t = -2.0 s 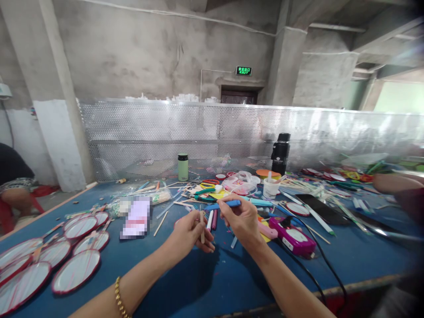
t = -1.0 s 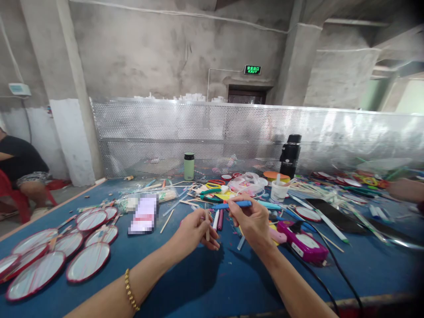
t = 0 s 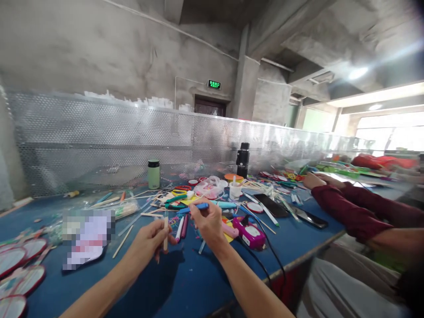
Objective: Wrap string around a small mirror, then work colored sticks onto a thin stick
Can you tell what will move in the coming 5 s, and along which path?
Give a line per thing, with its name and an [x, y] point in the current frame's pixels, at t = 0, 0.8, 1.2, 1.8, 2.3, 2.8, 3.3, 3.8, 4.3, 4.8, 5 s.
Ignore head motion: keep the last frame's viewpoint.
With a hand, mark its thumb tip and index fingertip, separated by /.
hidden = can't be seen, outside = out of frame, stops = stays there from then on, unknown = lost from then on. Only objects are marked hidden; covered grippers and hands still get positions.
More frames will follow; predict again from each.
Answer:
blue marker pen: [193, 208] [193, 209] [193, 209] [187, 212] [185, 214] stops
flat wooden stick: [166, 233] [166, 234] [168, 238] [167, 237] [168, 240] stops
left hand: [175, 227]/[172, 233] [176, 228]/[172, 232] [179, 230]/[173, 238] [176, 227]/[172, 236] [176, 231]/[176, 239] stops
right hand: [191, 204]/[191, 208] [191, 205]/[189, 208] [190, 205]/[189, 208] [184, 209]/[184, 212] [181, 212]/[182, 216] [182, 211]/[183, 216] [182, 211]/[183, 217] [184, 211]/[184, 215] [182, 212]/[182, 215] stops

